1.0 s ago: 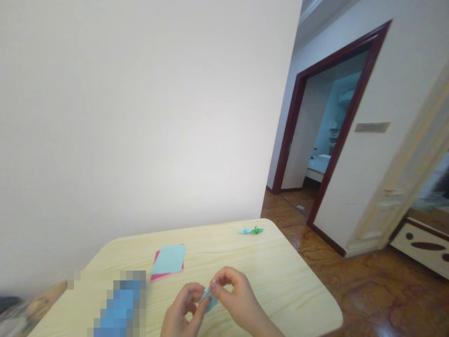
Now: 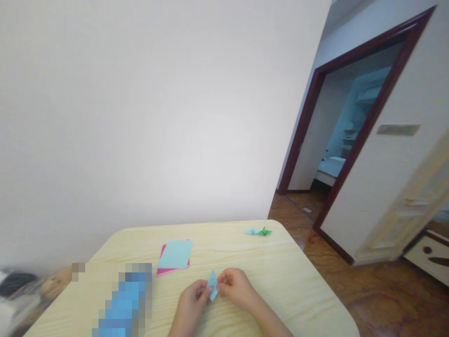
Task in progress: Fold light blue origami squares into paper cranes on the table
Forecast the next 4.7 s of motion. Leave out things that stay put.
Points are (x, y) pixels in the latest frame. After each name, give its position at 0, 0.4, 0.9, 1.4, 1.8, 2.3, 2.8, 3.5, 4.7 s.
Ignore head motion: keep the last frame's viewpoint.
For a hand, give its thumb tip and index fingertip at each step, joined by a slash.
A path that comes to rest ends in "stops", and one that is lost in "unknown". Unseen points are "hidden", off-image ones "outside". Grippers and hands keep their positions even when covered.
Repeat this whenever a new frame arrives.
folded light blue origami paper: (213, 285) (215, 283) (217, 284) (216, 283) (217, 284) (218, 291) (216, 288) (218, 286) (218, 295)
left hand: (214, 285)/(216, 291) (209, 290)/(212, 282) (210, 290)/(212, 291) (210, 290)/(214, 284) (211, 290)/(217, 292) (209, 301)/(221, 292) (212, 297)/(221, 291) (216, 278)/(218, 281) (216, 300)/(225, 291)
right hand: (220, 287)/(216, 285) (224, 286)/(219, 280) (225, 288)/(222, 280) (225, 288)/(222, 282) (224, 289)/(220, 290) (223, 299)/(216, 301) (220, 292)/(219, 292) (223, 280)/(218, 281) (224, 298)/(220, 295)

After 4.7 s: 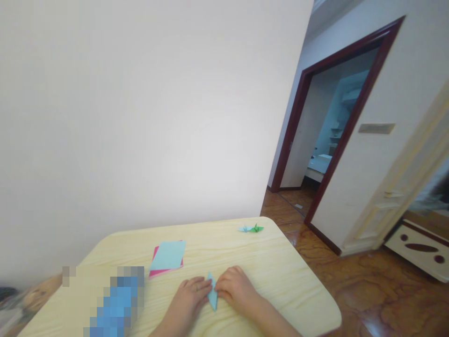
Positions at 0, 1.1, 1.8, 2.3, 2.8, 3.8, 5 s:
folded light blue origami paper: (212, 292) (212, 291) (210, 290) (209, 288) (212, 292) (216, 287) (176, 301)
left hand: (209, 298)/(218, 288) (208, 293)/(216, 288) (207, 285)/(209, 291) (203, 284)/(207, 273) (206, 292)/(215, 278) (202, 306)/(216, 282) (174, 324)/(168, 298)
right hand: (217, 295)/(214, 293) (215, 290)/(213, 288) (217, 283)/(215, 284) (215, 282)/(215, 279) (218, 279)/(217, 275) (225, 296)/(227, 276) (154, 284)/(133, 291)

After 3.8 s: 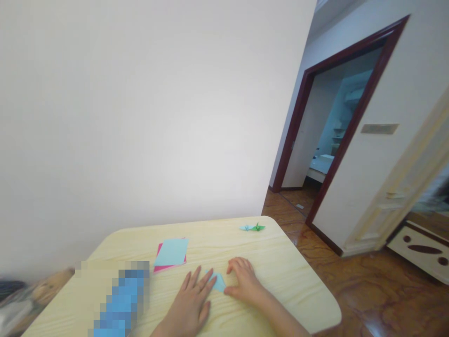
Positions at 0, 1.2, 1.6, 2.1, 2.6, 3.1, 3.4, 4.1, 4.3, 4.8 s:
folded light blue origami paper: (218, 284) (179, 297) (177, 296) (199, 286) (204, 283) (204, 283) (204, 282) (205, 282) stops
left hand: (205, 301)/(218, 279) (177, 318)/(171, 294) (174, 319)/(171, 294) (191, 291)/(199, 286) (197, 290)/(203, 291) (199, 287)/(202, 290) (199, 285)/(201, 287) (197, 285)/(198, 277) (197, 285)/(197, 279) (198, 284)/(201, 282)
right hand: (227, 292)/(228, 273) (158, 279)/(138, 286) (168, 276)/(157, 275) (204, 295)/(202, 287) (207, 290)/(207, 288) (209, 286)/(208, 287) (209, 283)/(209, 286) (210, 283)/(212, 277) (211, 282)/(212, 276) (213, 290)/(208, 280)

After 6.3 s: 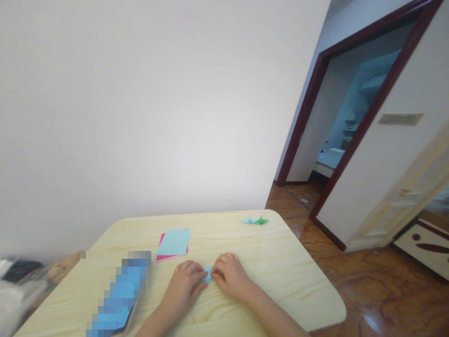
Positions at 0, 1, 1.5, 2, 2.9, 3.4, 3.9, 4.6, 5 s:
folded light blue origami paper: (208, 273) (210, 273) (209, 271) (209, 271) (213, 272) (213, 271) (213, 269) (218, 265) (218, 264)
left hand: (205, 282)/(210, 277) (201, 276)/(205, 277) (204, 275)/(206, 277) (203, 273)/(205, 274) (206, 287)/(213, 274) (205, 273)/(209, 275) (208, 261)/(211, 257) (213, 271)/(218, 276) (214, 267)/(217, 272)
right hand: (214, 274)/(213, 276) (214, 275)/(213, 273) (215, 273)/(213, 274) (215, 271)/(214, 273) (221, 266)/(221, 262) (216, 282)/(213, 269) (220, 268)/(216, 265) (221, 275)/(220, 271) (223, 267)/(222, 268)

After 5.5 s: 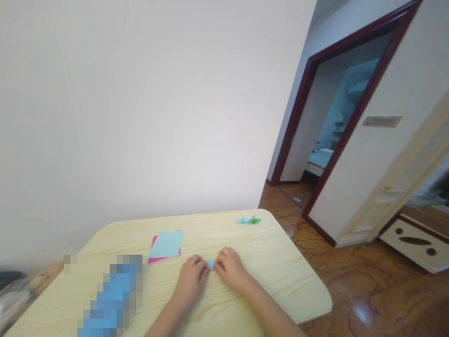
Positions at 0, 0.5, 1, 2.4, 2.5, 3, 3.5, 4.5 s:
left hand: (207, 268)/(209, 272) (206, 267)/(207, 271) (204, 268)/(202, 262) (206, 270)/(216, 266) (207, 270)/(216, 266) (208, 270)/(210, 271) (207, 270)/(210, 272) (209, 264)/(212, 265)

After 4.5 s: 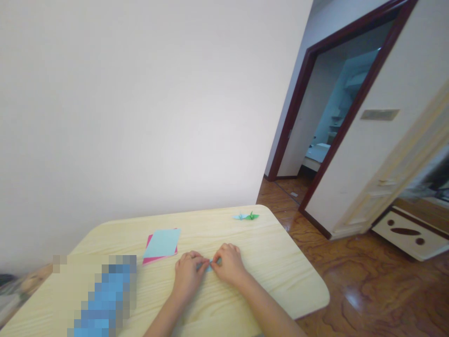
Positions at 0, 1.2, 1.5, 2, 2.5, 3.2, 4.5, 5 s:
folded light blue origami paper: (210, 264) (211, 263) (211, 261) (207, 265) (209, 267) (204, 252) (202, 259) (202, 255)
left hand: (207, 262)/(209, 262) (202, 266)/(211, 262) (204, 263)/(207, 268) (206, 267)/(208, 269) (209, 264)/(205, 275) (202, 257)/(204, 255) (204, 265)/(205, 264) (203, 267)/(204, 261)
right hand: (213, 263)/(214, 264) (215, 269)/(209, 261) (214, 261)/(209, 257) (214, 264)/(207, 262) (215, 264)/(208, 263) (204, 258)/(207, 260) (209, 266)/(208, 265) (211, 261)/(207, 263)

